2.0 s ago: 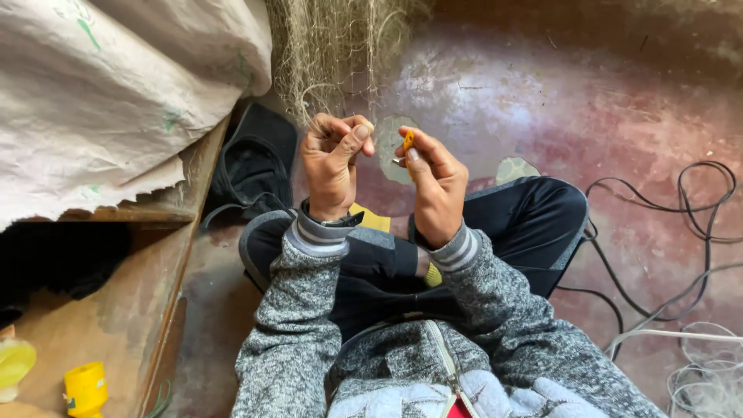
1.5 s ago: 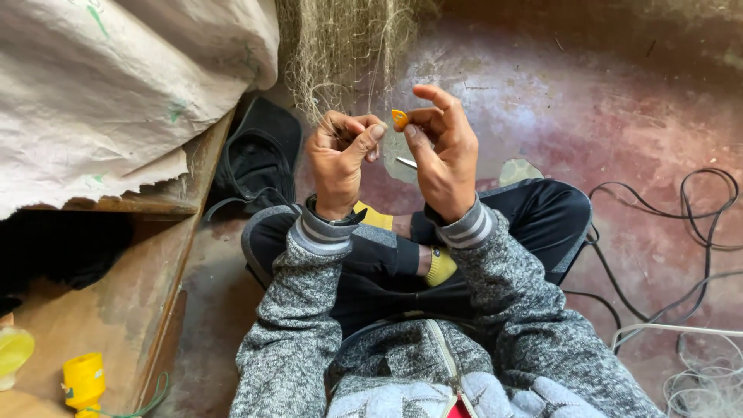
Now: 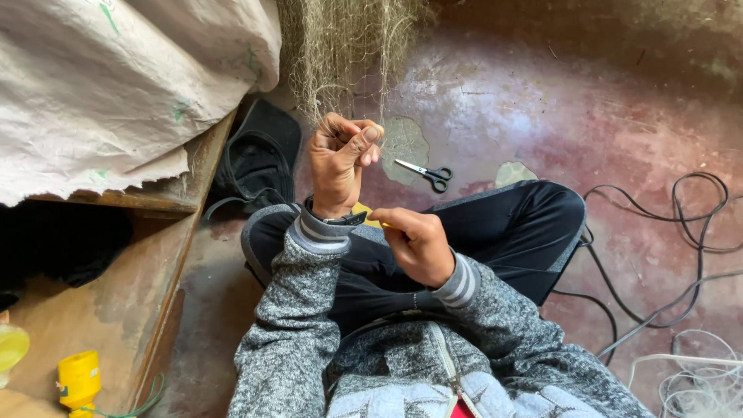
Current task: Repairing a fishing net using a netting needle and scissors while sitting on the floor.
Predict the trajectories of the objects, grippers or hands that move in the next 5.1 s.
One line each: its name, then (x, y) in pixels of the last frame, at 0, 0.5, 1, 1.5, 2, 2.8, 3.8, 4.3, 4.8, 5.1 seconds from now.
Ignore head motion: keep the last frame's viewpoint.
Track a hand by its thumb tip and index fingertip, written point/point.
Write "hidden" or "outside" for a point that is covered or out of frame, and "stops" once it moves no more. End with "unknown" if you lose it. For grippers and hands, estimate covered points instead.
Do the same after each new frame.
orange netting needle: (383, 225) (397, 234) (435, 213) (456, 211) (457, 222) (410, 265) (480, 192) (422, 170) (373, 151) (354, 180)
fishing net: (346, 58) (349, 57) (348, 57) (349, 58) (348, 57) (352, 55) (346, 63) (335, 70) (348, 62) (356, 65)
left hand: (377, 127)/(358, 135) (387, 135)/(367, 142) (352, 129)/(351, 142) (352, 132)/(350, 152) (353, 131)/(347, 137) (352, 139)/(333, 149) (335, 142)/(338, 143) (313, 144)/(321, 155) (323, 144)/(336, 153) (337, 151)/(340, 162)
right hand: (386, 222)/(368, 216) (395, 232)/(378, 226) (425, 212)/(410, 209) (438, 205)/(426, 204) (436, 215)/(424, 211) (401, 250)/(381, 249) (464, 197)/(450, 195) (363, 147)/(355, 153) (358, 152)/(354, 124) (365, 164)/(357, 169)

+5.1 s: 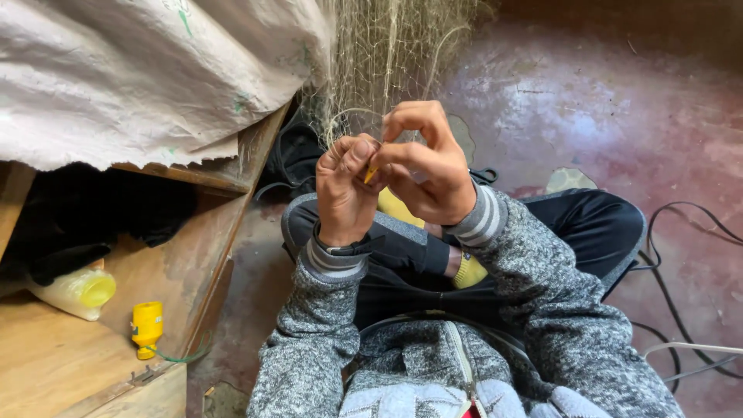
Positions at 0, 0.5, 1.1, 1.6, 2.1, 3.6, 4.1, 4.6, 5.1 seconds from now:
orange netting needle: (371, 173) (407, 151) (434, 152) (437, 136) (451, 148) (434, 178) (446, 190) (441, 187) (489, 163)
fishing net: (388, 63) (388, 62) (393, 61) (382, 61) (382, 62) (397, 66) (400, 73) stops
left hand: (364, 145)/(367, 156) (387, 145)/(387, 152) (357, 151)/(352, 148) (371, 148)/(349, 126) (366, 145)/(356, 129) (377, 165)/(377, 157) (370, 158)/(375, 157) (372, 168)/(379, 159) (375, 175)/(370, 170)
right hand: (384, 159)/(374, 163) (419, 156)/(412, 151) (405, 156)/(412, 128) (418, 135)/(409, 140) (431, 148)/(422, 147) (412, 183)/(408, 181) (425, 191)/(421, 187) (420, 186)/(418, 186) (485, 173)/(488, 156)

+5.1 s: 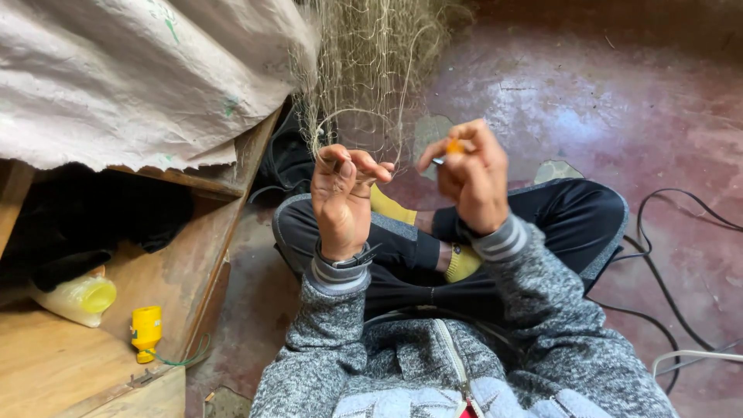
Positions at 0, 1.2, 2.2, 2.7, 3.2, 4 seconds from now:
orange netting needle: (454, 147) (390, 153) (341, 270) outside (459, 126) (381, 152)
fishing net: (369, 70) (355, 74) (365, 68) (368, 74) (351, 86) (338, 94)
left hand: (348, 164)/(344, 160) (339, 181)/(334, 179) (352, 191)/(348, 179) (362, 192)/(362, 179) (344, 175)/(352, 172) (364, 182)/(356, 169)
right hand: (451, 157)/(453, 141) (391, 150)/(385, 152) (342, 291)/(341, 298) (307, 413)/(277, 402) (479, 119)/(477, 92) (364, 163)/(373, 153)

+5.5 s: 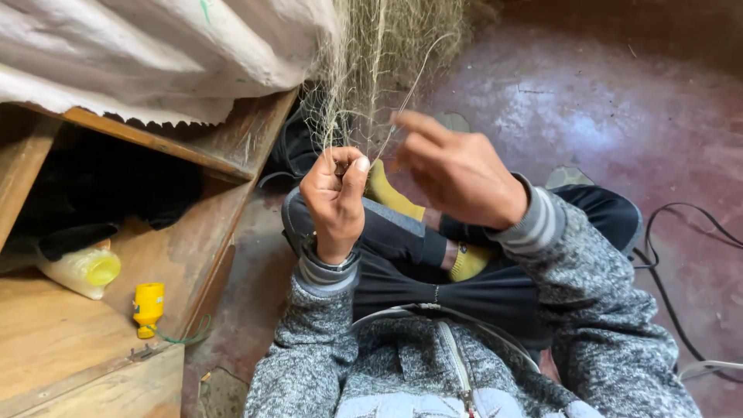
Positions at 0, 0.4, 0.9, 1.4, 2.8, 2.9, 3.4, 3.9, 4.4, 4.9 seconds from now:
orange netting needle: hidden (404, 152) (399, 158) (457, 154) (473, 65) (474, 64) (455, 136) (398, 167) (394, 150) (416, 153)
fishing net: (385, 60) (385, 65) (385, 71) (386, 80) (357, 102) (356, 103) (361, 102) (360, 101) (356, 102) (352, 104)
left hand: (360, 158)/(366, 159) (364, 164)/(370, 166) (369, 165)/(375, 166) (370, 162)/(370, 164) (351, 175)/(357, 162) (351, 176)/(356, 163) (352, 164)/(360, 163) (352, 167)/(365, 164) (353, 168)/(362, 167) (340, 173)/(351, 175)
right hand: (410, 163)/(413, 161) (390, 149)/(385, 150) (388, 156)/(383, 146) (461, 154)/(453, 149) (450, 71)/(435, 80) (452, 70)/(437, 78) (437, 116)/(444, 135) (377, 173)/(375, 171) (373, 152)/(378, 153) (407, 155)/(388, 144)

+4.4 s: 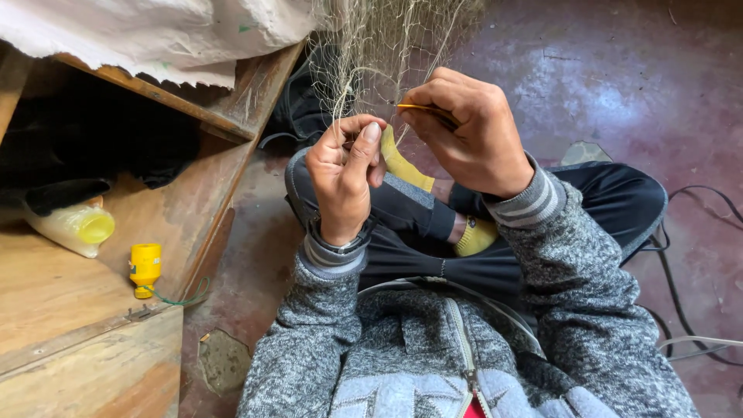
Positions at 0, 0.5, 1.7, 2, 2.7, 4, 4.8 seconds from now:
orange netting needle: (424, 109) (451, 113) (452, 249) (470, 125) (421, 129) (448, 160) (551, 141)
fishing net: (383, 49) (380, 51) (404, 46) (409, 48) (398, 50) stops
left hand: (375, 128)/(383, 128) (360, 133)/(372, 136) (372, 147)/(376, 150) (373, 137)/(377, 138) (371, 141)/(376, 142) (364, 134)/(374, 135) (363, 134)/(370, 134)
right hand: (399, 110)/(405, 111) (441, 114)/(420, 101) (436, 239)/(420, 222) (473, 134)/(453, 122) (404, 128)/(399, 120) (425, 166)/(412, 156) (497, 142)/(491, 140)

